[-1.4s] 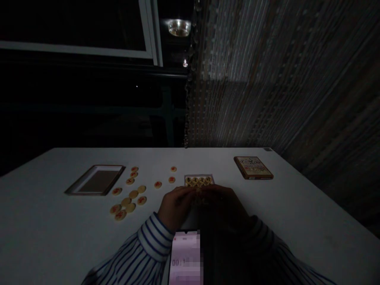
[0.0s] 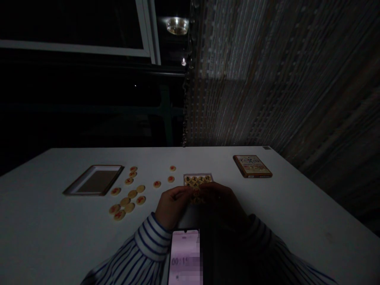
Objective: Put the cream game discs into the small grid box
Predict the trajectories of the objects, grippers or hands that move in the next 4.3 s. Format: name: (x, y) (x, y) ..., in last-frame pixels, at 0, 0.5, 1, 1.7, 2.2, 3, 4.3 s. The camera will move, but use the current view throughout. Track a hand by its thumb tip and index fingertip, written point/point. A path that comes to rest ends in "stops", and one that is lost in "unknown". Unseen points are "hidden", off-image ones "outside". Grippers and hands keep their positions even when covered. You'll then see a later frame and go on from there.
cream disc with red character: (196, 189) (196, 190) (197, 190) (205, 186) (208, 193) (209, 195) (210, 198)
left hand: (194, 191)/(195, 191) (195, 191)/(196, 190) (195, 191)/(195, 191) (181, 187)/(180, 185) (181, 188)/(180, 186) stops
right hand: (203, 193)/(199, 189) (205, 194)/(199, 189) (199, 195)/(196, 193) (207, 191)/(204, 184) (210, 197)/(205, 189) (207, 199)/(205, 193) (208, 201)/(205, 194)

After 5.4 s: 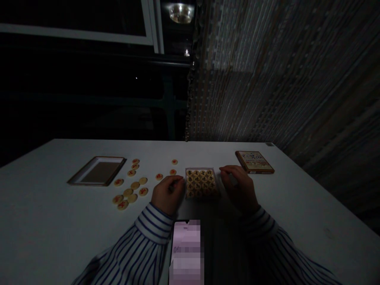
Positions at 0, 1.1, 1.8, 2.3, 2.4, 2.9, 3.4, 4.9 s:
cream disc with red character: (143, 191) (143, 191) (143, 191) (143, 191) (143, 191) (144, 190) (143, 183) (181, 173)
left hand: (183, 181)/(183, 180) (144, 178)/(142, 177) (144, 196)/(144, 185) (145, 194)/(144, 187) (145, 194)/(144, 187) (144, 193)/(145, 185) (144, 187)/(145, 177) (182, 177)/(181, 170)
right hand: (224, 173)/(220, 171) (217, 168)/(214, 165) (152, 169)/(149, 169) (152, 182)/(149, 180) (151, 182)/(149, 180) (152, 182)/(149, 180) (155, 176)/(151, 175) (190, 168)/(187, 169)

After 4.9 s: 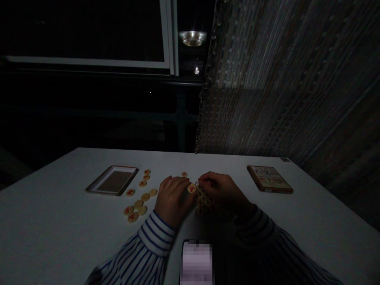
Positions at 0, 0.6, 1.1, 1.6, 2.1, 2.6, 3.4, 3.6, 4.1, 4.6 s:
left hand: (193, 192)/(192, 184) (196, 199)/(194, 189) (193, 192)/(194, 191) (192, 192)/(193, 191) (191, 190)/(190, 190) (193, 192)/(193, 192) (192, 193)/(192, 193) (190, 191)/(190, 191) (192, 191)/(192, 193) (193, 192)/(193, 193)
right hand: (202, 183)/(198, 183) (197, 191)/(195, 190) (198, 191)/(194, 192) (199, 189)/(194, 190) (196, 191)/(193, 190) (198, 191)/(194, 191) (197, 191)/(194, 191) (197, 191)/(193, 190) (198, 192)/(195, 189) (195, 196)/(194, 189)

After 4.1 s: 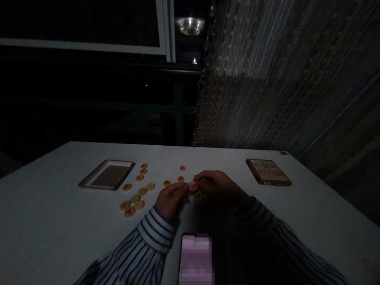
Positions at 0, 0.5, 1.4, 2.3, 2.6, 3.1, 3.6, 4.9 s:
cream disc with red character: (193, 186) (194, 185) (191, 184) (197, 179) (205, 178) hidden hidden hidden
right hand: (197, 185)/(193, 183) (193, 189)/(192, 183) (192, 191)/(188, 180) (199, 185)/(196, 176) (206, 183)/(203, 176) (210, 199)/(211, 194) (208, 202)/(212, 200) (208, 205)/(208, 203)

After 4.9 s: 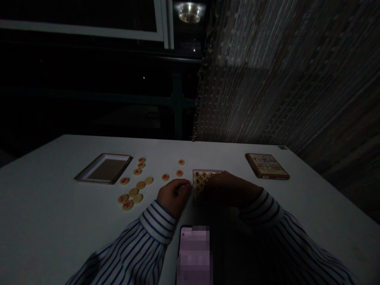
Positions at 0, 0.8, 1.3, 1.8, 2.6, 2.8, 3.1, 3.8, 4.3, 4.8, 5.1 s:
left hand: (189, 185)/(189, 183) (189, 185)/(189, 184) (189, 186)/(189, 184) (189, 186)/(190, 185) (187, 184)/(188, 184) (187, 185)/(189, 184) (186, 186)/(190, 185) (138, 202)/(142, 200) (120, 211)/(119, 206) (124, 213)/(122, 205) (126, 212)/(124, 204)
right hand: (207, 199)/(207, 197) (208, 197)/(206, 196) (208, 197)/(208, 195) (214, 175)/(214, 178) (208, 174)/(205, 174) (205, 177)/(203, 177) (210, 177)/(207, 176) (195, 171)/(190, 171) (172, 166)/(169, 166) (138, 203)/(137, 203) (142, 205)/(138, 204)

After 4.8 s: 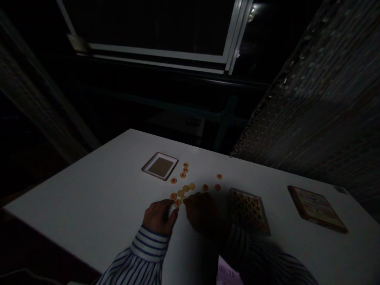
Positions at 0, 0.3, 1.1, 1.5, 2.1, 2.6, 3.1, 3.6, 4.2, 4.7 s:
cream disc with red character: (177, 203) (177, 203) (178, 202) (177, 202) (177, 204) (180, 204) (193, 201) (210, 199) (230, 195) (235, 201)
left hand: (175, 210)/(174, 202) (176, 209)/(174, 201) (177, 208)/(175, 201) (177, 208)/(175, 201) (178, 208)/(175, 201) (181, 209)/(178, 202) (193, 206)/(192, 200) (209, 204)/(209, 197) (230, 199)/(230, 193) (235, 204)/(236, 198)
right hand: (189, 207)/(187, 206) (190, 209)/(186, 207) (190, 211)/(186, 210) (190, 210)/(186, 210) (194, 204)/(189, 200) (196, 201)/(192, 197) (210, 201)/(205, 196) (224, 203)/(218, 198) (241, 200)/(232, 196) (241, 203)/(235, 198)

